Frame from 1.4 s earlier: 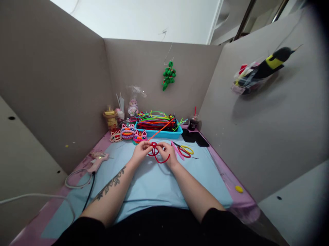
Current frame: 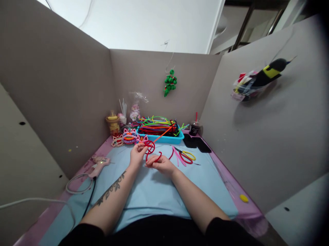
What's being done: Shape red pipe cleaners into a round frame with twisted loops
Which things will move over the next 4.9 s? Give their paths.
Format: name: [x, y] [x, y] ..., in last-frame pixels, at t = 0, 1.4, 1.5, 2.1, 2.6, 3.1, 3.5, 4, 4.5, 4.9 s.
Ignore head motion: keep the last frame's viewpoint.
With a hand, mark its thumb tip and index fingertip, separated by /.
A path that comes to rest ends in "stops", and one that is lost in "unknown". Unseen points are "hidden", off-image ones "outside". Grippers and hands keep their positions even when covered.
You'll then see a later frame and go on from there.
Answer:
red pipe cleaner wheel frame: [150, 148] [155, 155] [155, 155] [152, 152] [157, 154] stops
left hand: [147, 147]/[144, 146] [155, 154]/[153, 152] [155, 154]/[154, 152] [152, 151]/[149, 149] [156, 156]/[156, 154] [154, 152]/[153, 150] [154, 154]/[155, 151] [154, 152]/[154, 150] [154, 153]/[154, 152] [154, 155]/[155, 153]
right hand: [152, 165]/[148, 164] [159, 153]/[156, 153] [158, 153]/[156, 154] [155, 159]/[153, 151] [168, 144]/[168, 144] [159, 151]/[158, 151] [158, 151]/[159, 154] [158, 152]/[157, 153] [158, 153]/[158, 155] [158, 154]/[158, 155]

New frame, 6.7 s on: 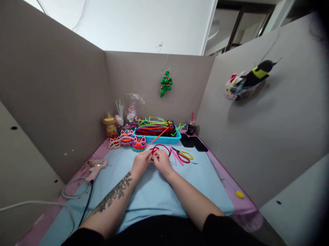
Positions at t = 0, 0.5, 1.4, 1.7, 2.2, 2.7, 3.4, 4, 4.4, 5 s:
red pipe cleaner wheel frame: [153, 154] [153, 154] [152, 152] [151, 153] [152, 155] [153, 151] [153, 148] [149, 158] [148, 160] [152, 151]
left hand: [151, 155]/[154, 151] [152, 155]/[154, 152] [152, 154]/[151, 148] [149, 152]/[149, 147] [146, 149]/[146, 147] [151, 154]/[152, 156] [147, 148]/[147, 148] [151, 156]/[152, 151] [152, 157]/[152, 157] [147, 148]/[144, 148]
right hand: [155, 156]/[153, 158] [155, 155]/[153, 158] [155, 152]/[157, 156] [157, 150]/[156, 153] [157, 151]/[157, 153] [159, 151]/[158, 152] [155, 152]/[156, 154] [156, 157]/[154, 158] [156, 159]/[151, 159] [154, 154]/[155, 155]

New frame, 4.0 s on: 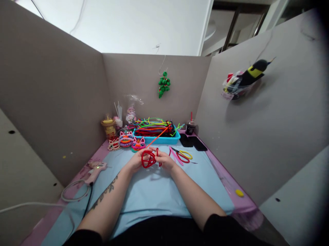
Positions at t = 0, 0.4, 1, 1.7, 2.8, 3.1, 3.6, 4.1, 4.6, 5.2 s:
red pipe cleaner wheel frame: [148, 159] [147, 161] [151, 151] [152, 150] [149, 149] [147, 147] [150, 148] [148, 150] [149, 151] [146, 150]
left hand: [151, 157]/[152, 152] [152, 158]/[152, 157] [146, 149]/[144, 149] [153, 155]/[149, 151] [149, 153]/[148, 150] [146, 151]/[145, 149] [148, 152]/[147, 150] [147, 151]/[145, 149] [147, 151]/[145, 149] [145, 150]/[143, 148]
right hand: [155, 158]/[154, 159] [155, 160]/[151, 160] [154, 155]/[154, 155] [155, 151]/[157, 155] [167, 146]/[166, 146] [161, 149]/[160, 151] [159, 156]/[158, 157] [164, 147]/[162, 148] [148, 162]/[145, 162] [159, 153]/[150, 159]

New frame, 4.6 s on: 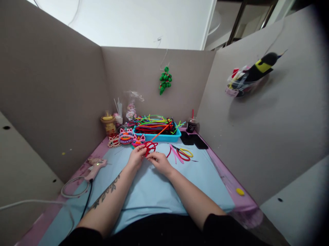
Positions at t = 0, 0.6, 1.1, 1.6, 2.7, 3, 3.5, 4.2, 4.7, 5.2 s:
left hand: [147, 149]/[145, 147] [145, 147]/[143, 145] [150, 151]/[150, 148] [152, 153]/[152, 151] [146, 147]/[143, 145] [149, 149]/[146, 146] [144, 146]/[141, 143] [151, 150]/[150, 147] [150, 149]/[148, 148] [150, 149]/[148, 149]
right hand: [148, 159]/[145, 159] [159, 151]/[150, 157] [154, 152]/[153, 152] [156, 152]/[155, 153] [148, 158]/[148, 159] [152, 154]/[154, 153] [150, 162]/[143, 157] [151, 152]/[153, 148] [153, 152]/[153, 149] [154, 153]/[150, 150]

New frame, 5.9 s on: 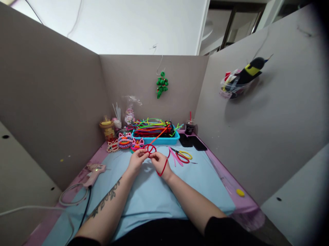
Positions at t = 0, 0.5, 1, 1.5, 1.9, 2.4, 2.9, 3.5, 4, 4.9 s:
left hand: [150, 154]/[147, 152] [151, 158]/[146, 155] [150, 156]/[145, 153] [152, 159]/[148, 155] [146, 152]/[144, 150] [151, 155]/[151, 155] [151, 156]/[151, 156] [151, 156]/[150, 154] [151, 156]/[150, 155] [151, 154]/[150, 158]
right hand: [152, 158]/[149, 158] [151, 158]/[154, 155] stops

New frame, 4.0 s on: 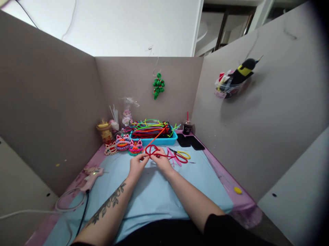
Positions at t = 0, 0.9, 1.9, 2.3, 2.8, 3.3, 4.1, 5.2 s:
red pipe cleaner wheel frame: [151, 151] [149, 155] [149, 154] [151, 157] [151, 159] [151, 159] [149, 154] [144, 151]
left hand: [149, 157]/[149, 156] [149, 155]/[149, 160] [150, 156]/[149, 155] [153, 159]/[152, 157] [153, 160]/[151, 163] [154, 160]/[153, 163] [149, 155]/[147, 161] [144, 153]/[142, 157]
right hand: [152, 155]/[152, 157] [152, 155]/[152, 156] [153, 154]/[153, 154] [154, 155]/[153, 156] [153, 156]/[153, 157] [154, 155]/[153, 157] [154, 154]/[154, 155] [165, 145]/[164, 146]

